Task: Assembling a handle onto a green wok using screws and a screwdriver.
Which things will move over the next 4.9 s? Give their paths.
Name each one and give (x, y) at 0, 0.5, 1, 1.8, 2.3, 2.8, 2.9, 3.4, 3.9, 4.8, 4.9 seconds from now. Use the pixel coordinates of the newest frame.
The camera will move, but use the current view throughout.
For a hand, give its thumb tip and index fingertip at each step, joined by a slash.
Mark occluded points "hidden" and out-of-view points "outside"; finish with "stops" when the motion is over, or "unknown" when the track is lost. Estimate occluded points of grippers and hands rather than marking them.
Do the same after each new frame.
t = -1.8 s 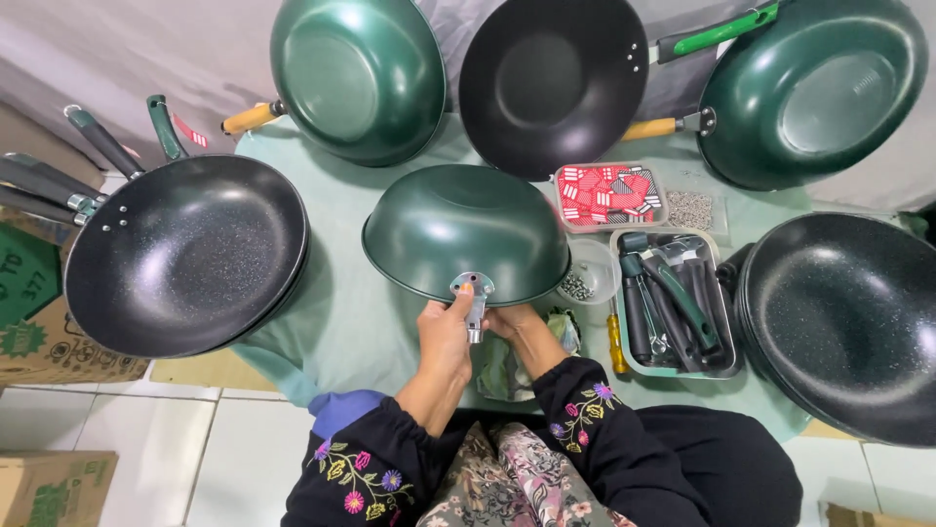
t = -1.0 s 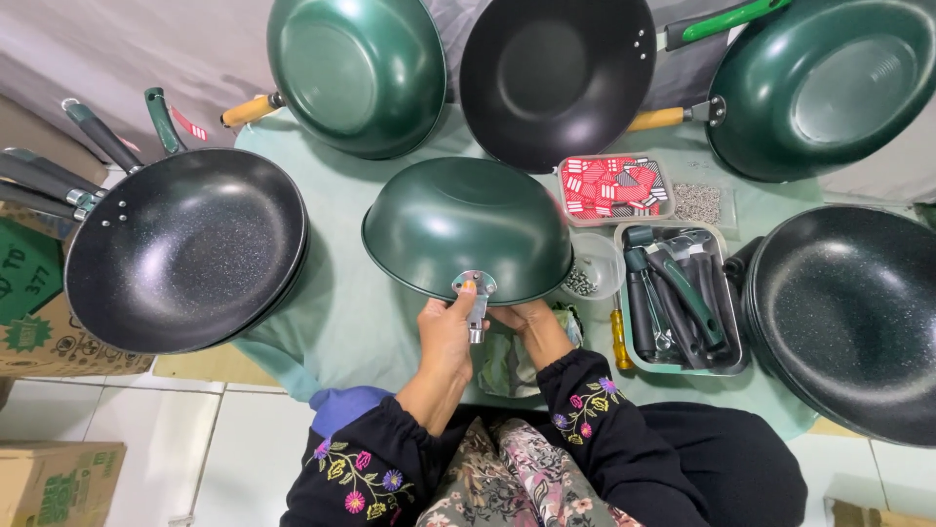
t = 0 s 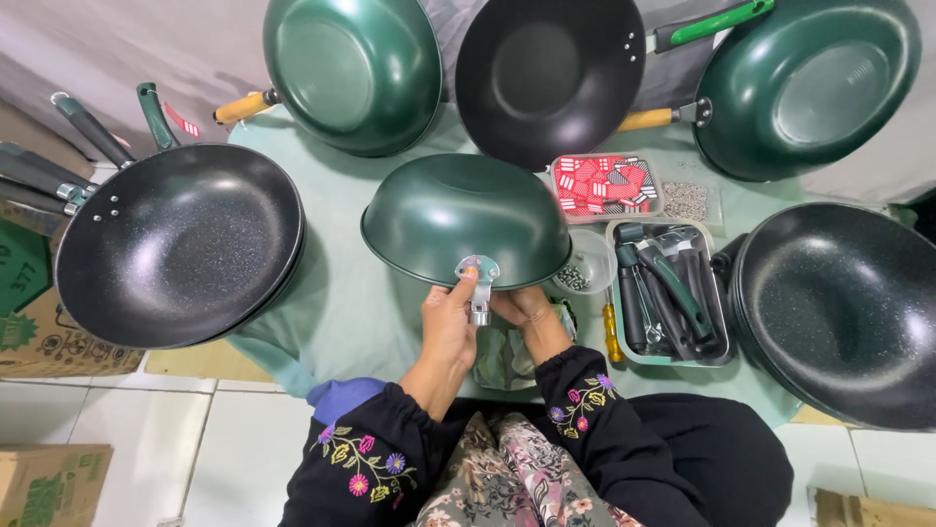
right hand: (528, 366)/(518, 360) (484, 319)/(476, 314) (555, 316)/(549, 313) (567, 262)/(570, 254) (561, 258)/(563, 255) (565, 261)/(571, 258) (571, 262)/(574, 259) (597, 221)/(589, 218) (490, 266)/(488, 259) (480, 268)/(477, 269) (480, 272)/(477, 272)

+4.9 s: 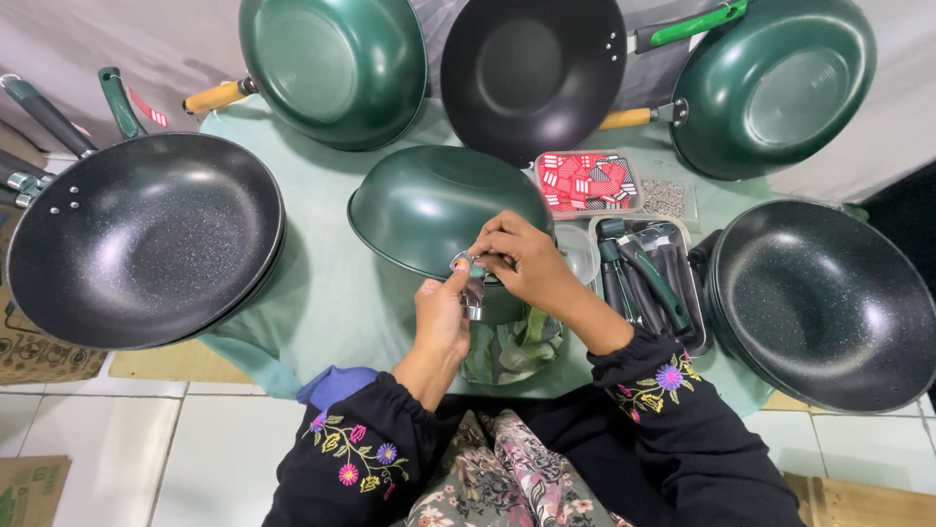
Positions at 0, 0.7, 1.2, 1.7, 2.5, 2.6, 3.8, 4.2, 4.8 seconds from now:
right hand: (476, 258)/(473, 258) (482, 262)/(480, 248) (479, 261)/(471, 254) (479, 256)/(479, 259) (487, 251)/(482, 243) (483, 257)/(478, 249) (487, 249)/(475, 249) (482, 254)/(481, 257) (494, 241)/(489, 238)

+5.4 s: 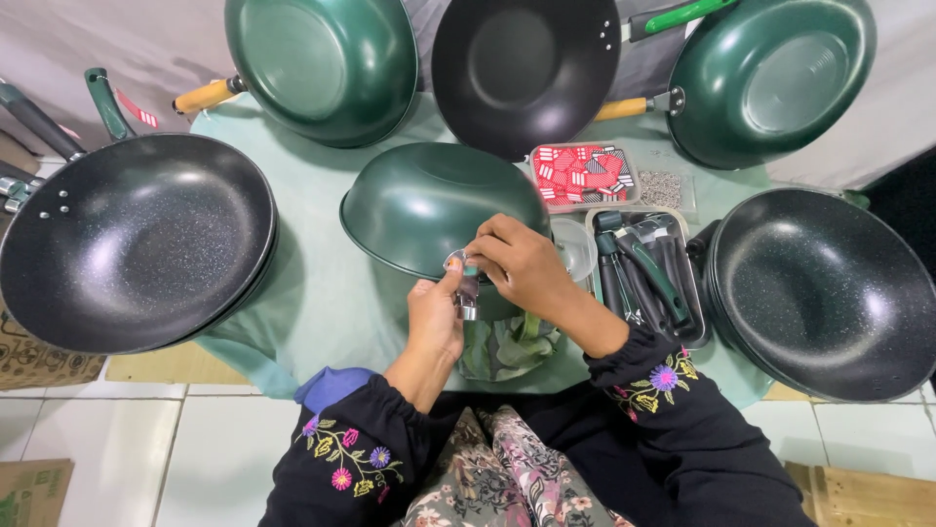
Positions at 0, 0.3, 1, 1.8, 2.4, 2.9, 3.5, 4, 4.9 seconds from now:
right hand: (471, 252)/(473, 255) (475, 239)/(480, 243) (475, 251)/(467, 258) (481, 236)/(481, 239) (471, 250)/(472, 256) (478, 238)/(482, 243) (474, 252)/(467, 256) stops

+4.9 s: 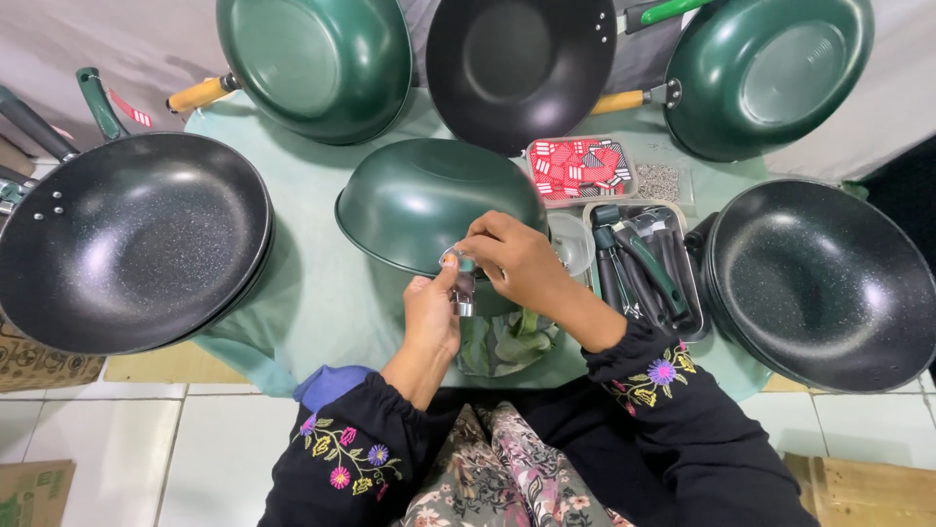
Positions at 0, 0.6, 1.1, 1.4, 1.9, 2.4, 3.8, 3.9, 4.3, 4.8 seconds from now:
green wok without handle: (439, 205) (441, 205) (439, 209) (440, 214) (445, 219) stops
metal handle bracket: (464, 280) (463, 281) (463, 273) (464, 278) (462, 292) (465, 290) (465, 308) (464, 307) (465, 307) (469, 298)
left hand: (450, 258)/(448, 268) (447, 263)/(446, 271) (450, 258)/(447, 268) (451, 264)/(448, 276) (449, 272)/(446, 282) (451, 274)/(449, 282) (450, 283)/(449, 283) (449, 283)/(448, 287) (451, 283)/(448, 294) (454, 284)/(456, 288)
right hand: (468, 247)/(465, 251) (461, 251)/(470, 254) (484, 251)/(483, 253) (491, 264)/(486, 264) (480, 282)/(475, 284) (481, 269)/(484, 279) (476, 281)/(491, 293) (476, 281)/(491, 293) (475, 272)/(490, 274) (573, 222)/(568, 220)

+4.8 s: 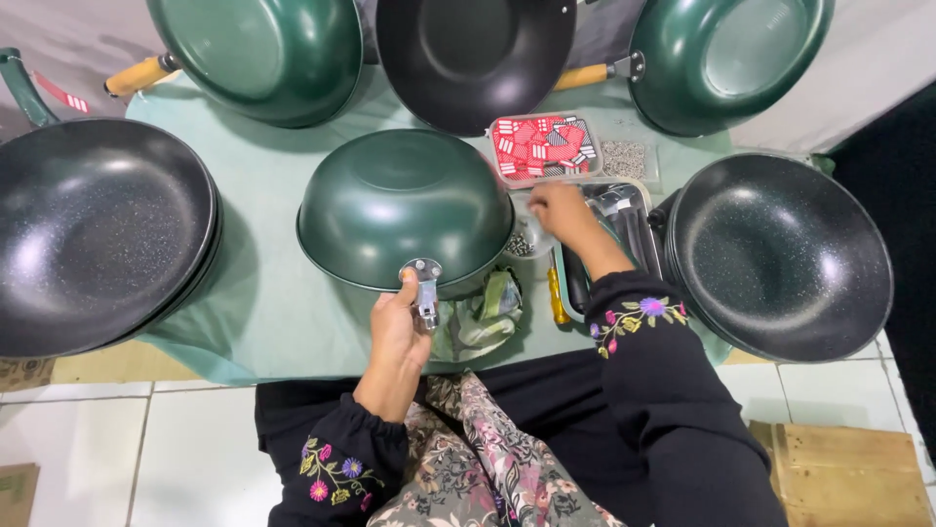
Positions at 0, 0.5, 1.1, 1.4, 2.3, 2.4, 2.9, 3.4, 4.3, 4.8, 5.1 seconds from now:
metal handle bracket: (426, 288) (424, 284) (423, 282) (418, 284) (405, 285) (404, 288) (407, 293) (410, 291) (411, 296) stops
left hand: (409, 274)/(412, 279) (408, 273)/(408, 289) (406, 279)/(404, 281) (400, 281)/(394, 282) (386, 279)/(379, 286) (386, 279)/(379, 287) (389, 287)/(380, 292) (393, 286)/(384, 288) (394, 283)/(385, 284) (393, 288)/(386, 286) (388, 290)/(380, 284)
right hand: (534, 206)/(529, 204) (523, 218)/(521, 217) (508, 217)/(513, 216) (524, 217)/(526, 214) (406, 299)/(409, 294) (408, 276)/(408, 268) (403, 278)/(408, 264) (453, 300)/(453, 285) (476, 331)/(469, 312) (405, 288)/(396, 270) (406, 290)/(395, 271)

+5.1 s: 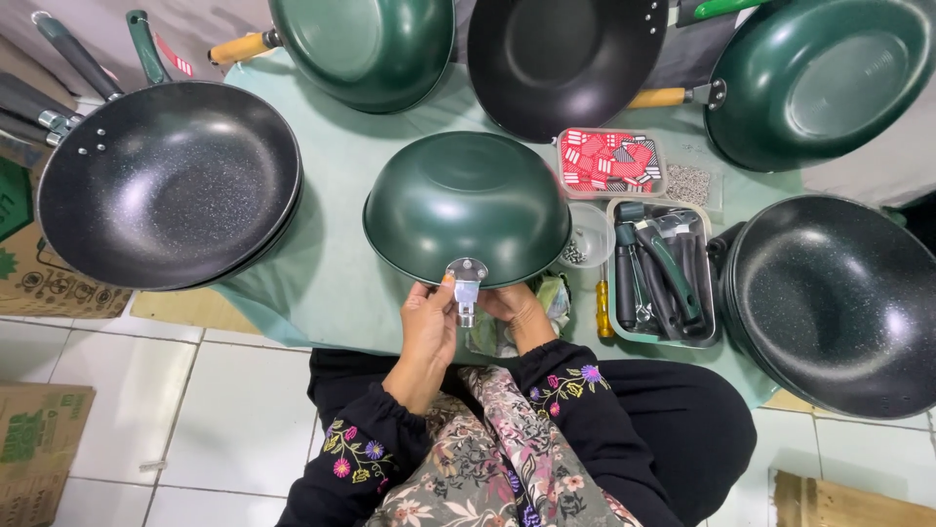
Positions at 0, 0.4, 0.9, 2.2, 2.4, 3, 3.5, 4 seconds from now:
metal handle bracket: (467, 287) (443, 280) (437, 273) (458, 273) (459, 273) (479, 277) (480, 298) (482, 296)
left hand: (451, 276)/(443, 269) (430, 270)/(425, 269) (423, 265)/(420, 269) (439, 270)/(435, 268) (443, 269)/(438, 268) (461, 273)/(452, 269) (456, 277)/(451, 277) (461, 271)/(454, 272)
right hand: (464, 279)/(455, 260) (474, 302)/(465, 280) (598, 253)/(589, 237) (572, 234)/(573, 234) (582, 230)/(582, 232) (500, 251)/(497, 244) (464, 273)/(471, 276) (474, 265)/(474, 275)

